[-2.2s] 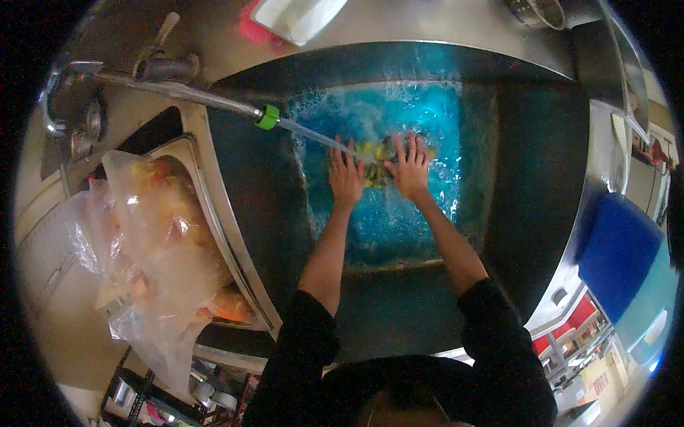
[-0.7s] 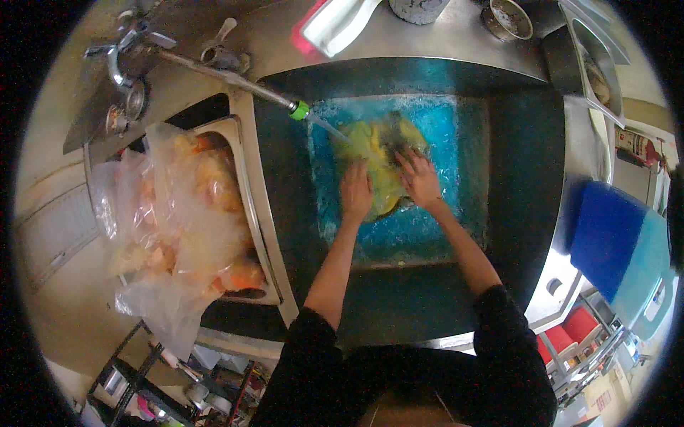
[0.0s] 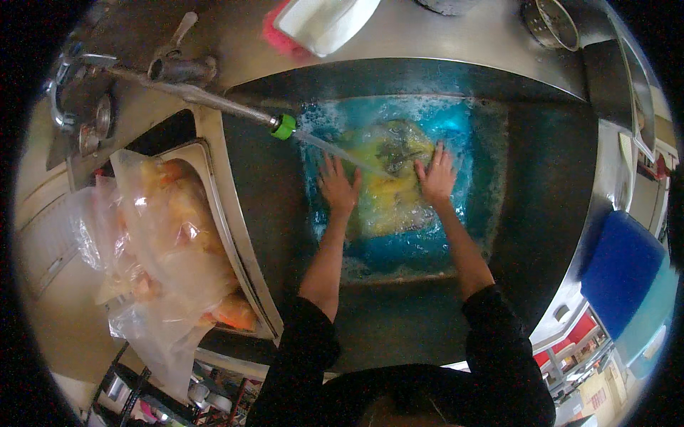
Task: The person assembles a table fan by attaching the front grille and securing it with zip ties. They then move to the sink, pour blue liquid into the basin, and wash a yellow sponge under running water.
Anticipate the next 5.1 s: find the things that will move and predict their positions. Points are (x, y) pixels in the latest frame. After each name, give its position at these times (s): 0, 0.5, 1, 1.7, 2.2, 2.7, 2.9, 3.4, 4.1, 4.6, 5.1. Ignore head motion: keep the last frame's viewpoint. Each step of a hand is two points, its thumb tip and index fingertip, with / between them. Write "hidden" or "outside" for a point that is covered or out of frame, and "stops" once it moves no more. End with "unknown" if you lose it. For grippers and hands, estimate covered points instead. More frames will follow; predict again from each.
left hand: (359, 172)/(339, 156) (356, 163)/(345, 146) (360, 162)/(350, 153) (338, 125)/(344, 115) (324, 116)/(335, 113) (357, 135)/(337, 120) (342, 125)/(322, 109) (333, 136)/(319, 126) (371, 170)/(357, 160) (378, 177)/(377, 169) (380, 192)/(384, 186)
right hand: (413, 159)/(435, 144) (388, 150)/(399, 125) (388, 157)/(388, 146) (339, 149)/(336, 119) (337, 176)/(331, 143) (339, 124)/(314, 116) (348, 118)/(322, 108) (326, 141)/(317, 127) (358, 163)/(347, 146) (340, 174)/(324, 164) (333, 170)/(320, 171)

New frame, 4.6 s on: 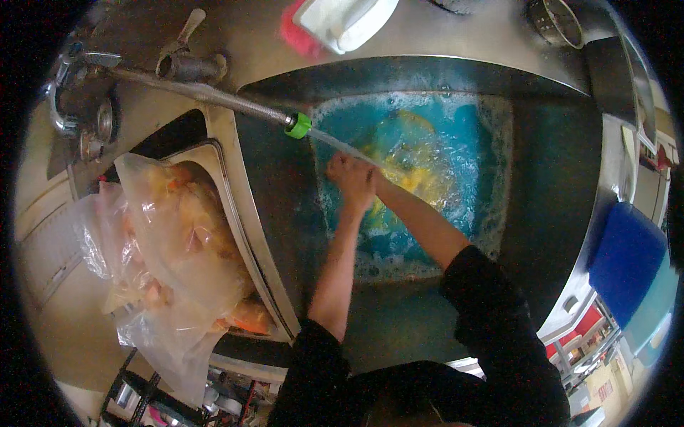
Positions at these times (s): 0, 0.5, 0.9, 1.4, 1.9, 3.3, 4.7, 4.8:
yellow cleaning cloth: (408, 173) (408, 173) (408, 173) (408, 173) (408, 173) (408, 173) (411, 192) (417, 196)
left hand: (386, 175)/(385, 167) (389, 189)/(393, 183) (370, 158)/(377, 151) (376, 148)/(374, 142) (371, 147)/(386, 137) (375, 133)/(368, 118) (345, 114)/(346, 113) (346, 121)/(344, 126)
right hand: (347, 173)/(330, 163) (339, 169)/(327, 170) (325, 152)/(320, 147) (332, 147)/(330, 146) (322, 138)/(325, 136) (395, 148)/(402, 137) (390, 160)/(389, 138) (384, 179)/(387, 160)

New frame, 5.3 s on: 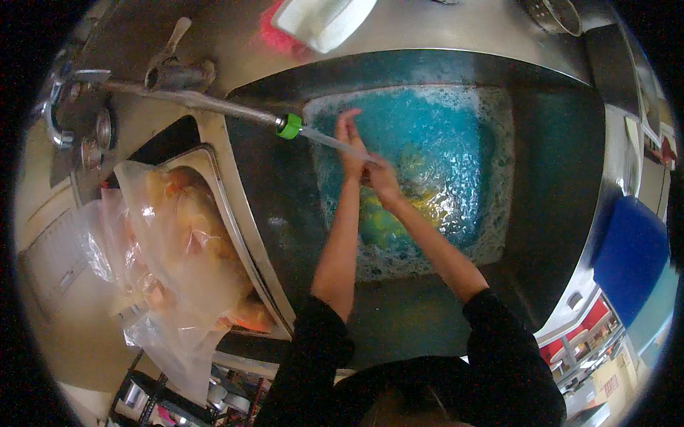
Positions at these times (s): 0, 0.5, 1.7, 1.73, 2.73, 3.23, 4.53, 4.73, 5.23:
yellow cleaning cloth: (401, 205) (401, 205) (400, 214) (400, 213) (397, 180) (397, 196) (401, 186) stops
left hand: (359, 125)/(360, 114) (386, 153)/(385, 126) (384, 184)/(377, 178) (386, 184)/(378, 179) (384, 193)/(378, 167) (385, 182)/(378, 171) (340, 134)/(338, 127) (354, 130)/(356, 122) (339, 132)/(349, 119)
right hand: (359, 157)/(361, 148) (381, 117)/(367, 123) (401, 196)/(398, 176) (403, 198)/(399, 179) (393, 189)/(397, 159) (393, 187)/(394, 175) (344, 141)/(342, 139) (330, 147)/(330, 144) (326, 133)/(326, 129)

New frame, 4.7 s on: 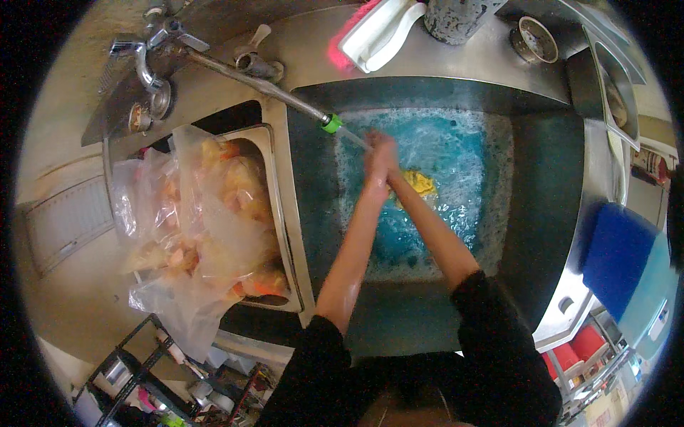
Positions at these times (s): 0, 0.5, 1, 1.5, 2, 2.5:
left hand: (375, 143)/(377, 138) (366, 139)/(374, 130) (338, 135)/(341, 124) (395, 132)/(386, 118) (394, 148)/(379, 126) (389, 170)/(390, 136)
right hand: (354, 155)/(354, 153) (350, 144)/(351, 141) (342, 140)/(340, 132) (364, 125)/(374, 115) (350, 126)/(360, 127) (383, 125)/(367, 122)

